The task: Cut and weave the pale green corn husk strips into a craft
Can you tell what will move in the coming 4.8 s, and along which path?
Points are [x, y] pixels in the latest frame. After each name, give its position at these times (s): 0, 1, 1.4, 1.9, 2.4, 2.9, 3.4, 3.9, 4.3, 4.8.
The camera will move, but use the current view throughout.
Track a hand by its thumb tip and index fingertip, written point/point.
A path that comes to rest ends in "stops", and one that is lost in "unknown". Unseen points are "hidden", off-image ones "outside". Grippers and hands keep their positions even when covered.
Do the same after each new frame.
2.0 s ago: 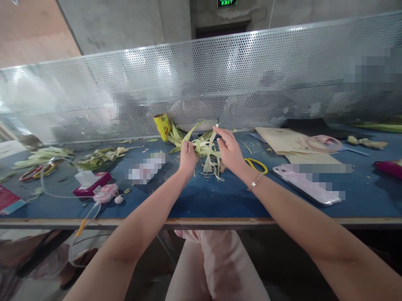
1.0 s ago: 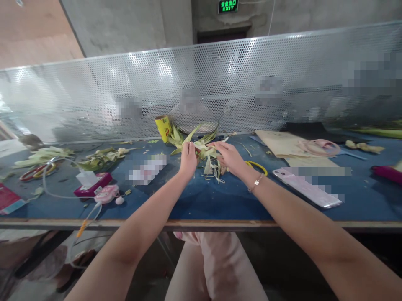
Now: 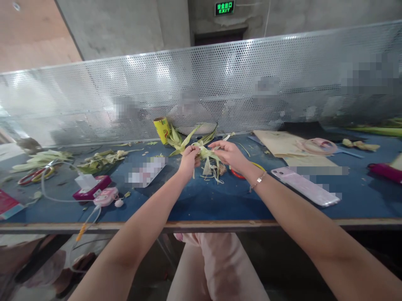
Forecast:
woven pale green corn husk strips: [205, 152] [207, 153] [209, 153] [209, 156] [209, 157] [209, 157] [210, 154] [213, 156] [213, 156] [211, 154]
left hand: [200, 149]/[198, 151] [210, 156]/[212, 154] [208, 155]/[210, 154] [209, 152]/[208, 159] [207, 152]/[208, 157] [208, 152]/[206, 159] [203, 158]/[203, 153] [207, 160]/[210, 157] [212, 155]/[209, 158] [209, 154]/[205, 154]
right hand: [210, 151]/[209, 149] [211, 151]/[208, 150] [211, 155]/[208, 149] [213, 156]/[209, 152] [209, 153]/[209, 154] [207, 154]/[208, 154] [214, 150]/[214, 147] [217, 149]/[218, 146] stops

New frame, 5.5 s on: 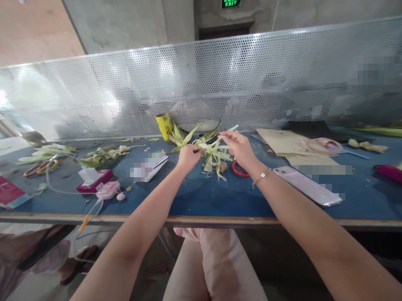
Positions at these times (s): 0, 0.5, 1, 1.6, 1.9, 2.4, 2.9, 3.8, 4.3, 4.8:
woven pale green corn husk strips: [210, 149] [209, 149] [204, 146] [203, 146] [204, 147] [203, 145] [203, 147] [204, 145] [205, 145] [209, 142]
left hand: [204, 150]/[202, 156] [204, 148]/[201, 151] [195, 144]/[196, 147] [191, 138]/[190, 144] [195, 138]/[193, 142] [188, 135]/[188, 140] [192, 137]/[190, 142] [190, 135]/[196, 136] [200, 139]/[198, 139] [211, 146]/[207, 147]
right hand: [222, 137]/[219, 136] [221, 138]/[218, 138] [212, 145]/[207, 140] [214, 146]/[208, 135] [218, 144]/[215, 130] [212, 143]/[206, 137] [205, 149]/[201, 142] [206, 148]/[205, 135] [205, 150]/[203, 136] [209, 146]/[209, 132]

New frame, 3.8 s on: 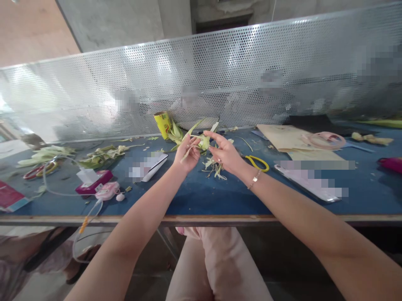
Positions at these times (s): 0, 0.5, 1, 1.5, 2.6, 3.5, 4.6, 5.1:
left hand: [188, 133]/[195, 133] [199, 137]/[197, 137] [210, 143]/[206, 144] [208, 148]/[208, 142] [204, 139]/[204, 147] [189, 135]/[190, 139] [190, 136]/[190, 144] [188, 137]/[190, 145]
right hand: [205, 146]/[203, 133] [204, 147]/[202, 133] [208, 144]/[208, 129] [212, 144]/[212, 125] [210, 147]/[208, 129] [207, 151]/[203, 132] [203, 151]/[200, 149] [205, 156]/[197, 143]

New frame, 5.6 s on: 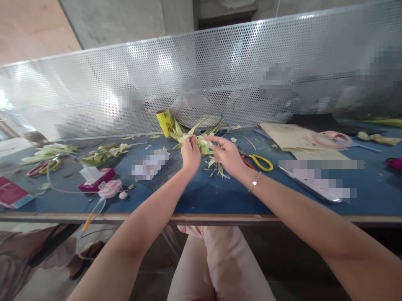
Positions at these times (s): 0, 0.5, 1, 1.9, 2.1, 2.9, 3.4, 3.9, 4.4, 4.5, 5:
right hand: [209, 145]/[204, 139] [213, 141]/[208, 136] [211, 142]/[209, 133] [215, 144]/[211, 130] [215, 144]/[211, 129] [213, 144]/[209, 131] [205, 150]/[200, 141] [207, 149]/[201, 135] [208, 145]/[201, 139] [209, 146]/[201, 139] [210, 150]/[202, 135]

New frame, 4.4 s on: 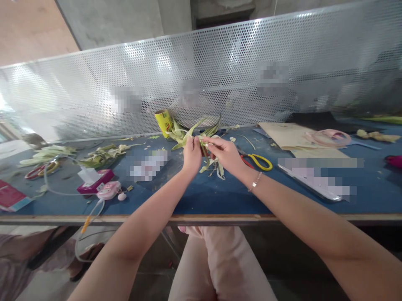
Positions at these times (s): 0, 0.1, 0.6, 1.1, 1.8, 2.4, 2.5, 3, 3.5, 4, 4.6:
left hand: [198, 135]/[198, 144] [199, 136]/[199, 144] [198, 135]/[198, 143] [205, 136]/[200, 143] [194, 132]/[190, 142] [198, 133]/[194, 140] [198, 134]/[195, 140] [204, 136]/[200, 141] [213, 142]/[207, 146] [210, 143]/[208, 145] [211, 139]/[207, 145]
right hand: [207, 145]/[199, 139] [207, 146]/[200, 139] [209, 150]/[201, 135] [212, 148]/[205, 129] [212, 147]/[204, 130] [214, 145]/[206, 129] [214, 145]/[207, 129] [206, 147]/[204, 141] [210, 144]/[210, 143] stops

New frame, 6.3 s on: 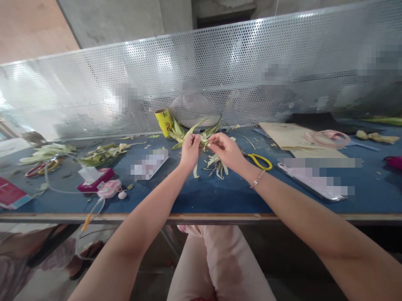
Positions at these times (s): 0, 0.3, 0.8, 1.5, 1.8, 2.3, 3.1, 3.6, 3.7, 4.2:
left hand: [202, 133]/[198, 141] [206, 134]/[203, 143] [213, 141]/[209, 142] [209, 140]/[205, 144] [212, 139]/[206, 144] [208, 138]/[203, 143] [204, 136]/[200, 143] [203, 133]/[199, 138] [205, 134]/[202, 135] [204, 139]/[201, 139]
right hand: [209, 145]/[209, 142] [209, 142]/[210, 149] [210, 139]/[213, 145] [211, 139]/[212, 143] [210, 137]/[212, 141] [209, 136]/[211, 141] [208, 137]/[212, 141] [210, 137]/[217, 144] [209, 137]/[216, 144] [210, 136]/[212, 140]

